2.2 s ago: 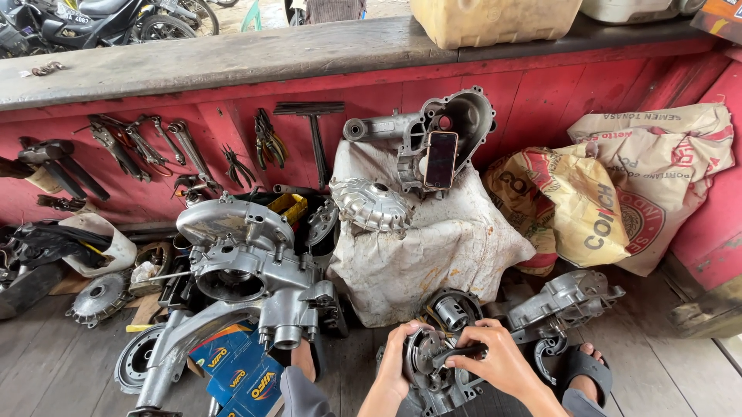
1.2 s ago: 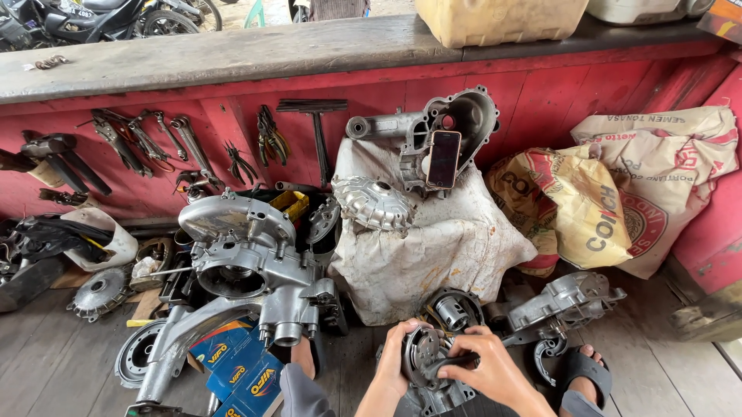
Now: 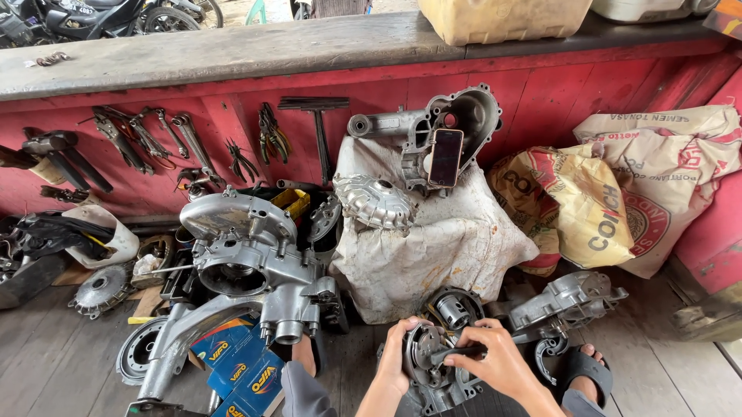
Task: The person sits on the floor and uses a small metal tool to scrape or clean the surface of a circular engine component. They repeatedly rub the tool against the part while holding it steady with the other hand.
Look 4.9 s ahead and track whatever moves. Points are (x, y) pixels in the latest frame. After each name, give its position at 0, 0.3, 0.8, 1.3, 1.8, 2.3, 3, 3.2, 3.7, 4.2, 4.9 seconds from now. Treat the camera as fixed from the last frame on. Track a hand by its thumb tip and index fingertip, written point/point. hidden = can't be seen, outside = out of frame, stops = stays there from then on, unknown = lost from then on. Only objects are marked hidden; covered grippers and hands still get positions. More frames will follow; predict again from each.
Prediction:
right hand: (446, 361)/(463, 357) (438, 372)/(456, 366) (439, 363)/(460, 360) (444, 356)/(465, 357) (434, 369)/(457, 371) (437, 364)/(460, 363) (437, 360)/(463, 364) (438, 354)/(465, 360) (438, 352)/(460, 360) (433, 359)/(456, 367) (431, 364)/(453, 369)

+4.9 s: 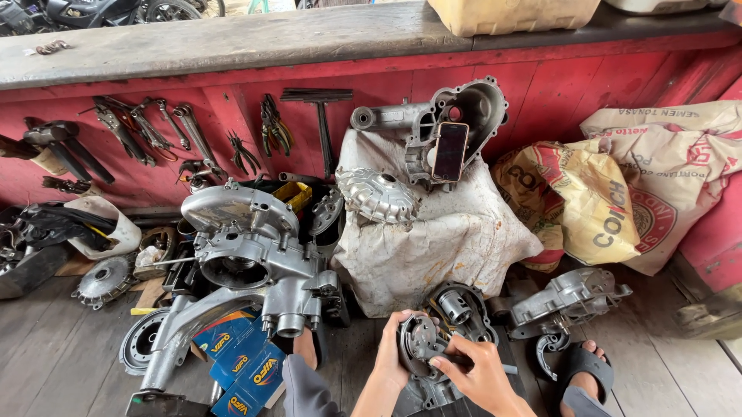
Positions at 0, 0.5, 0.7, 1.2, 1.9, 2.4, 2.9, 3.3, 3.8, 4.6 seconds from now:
short dark metal rod tool: (453, 358) (453, 361) (453, 352) (454, 361) (457, 361) (465, 342) (464, 348) (467, 344) stops
left hand: (410, 312)/(424, 317) (411, 314)/(426, 319) (411, 311)/(427, 316) (413, 313)/(428, 318) (408, 314)/(428, 316) (407, 316)/(428, 318) (407, 320)/(427, 316) (409, 324)/(418, 321) (427, 330)/(434, 320) (426, 330)/(435, 325)
right hand: (434, 359)/(455, 365) (432, 362)/(453, 367) (438, 354)/(459, 360) (433, 363)/(454, 369) (439, 358)/(455, 365) (453, 335)/(466, 352) (446, 345)/(460, 361) (453, 333)/(464, 354) (453, 346)/(462, 349) (453, 349)/(463, 344)

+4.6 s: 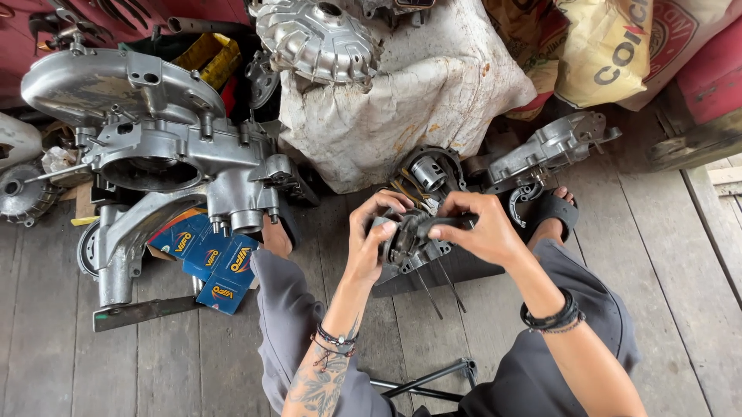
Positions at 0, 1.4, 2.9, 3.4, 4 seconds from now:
short dark metal rod tool: (448, 222) (443, 224) (437, 237) stops
left hand: (394, 223)/(405, 213) (378, 217)/(393, 211) (391, 220)/(403, 216) (387, 216)/(398, 212) (384, 212)/(396, 210)
right hand: (427, 232)/(438, 224) (429, 233)/(453, 231) (427, 253)/(449, 235) (425, 253)/(447, 238) (421, 253)/(446, 239)

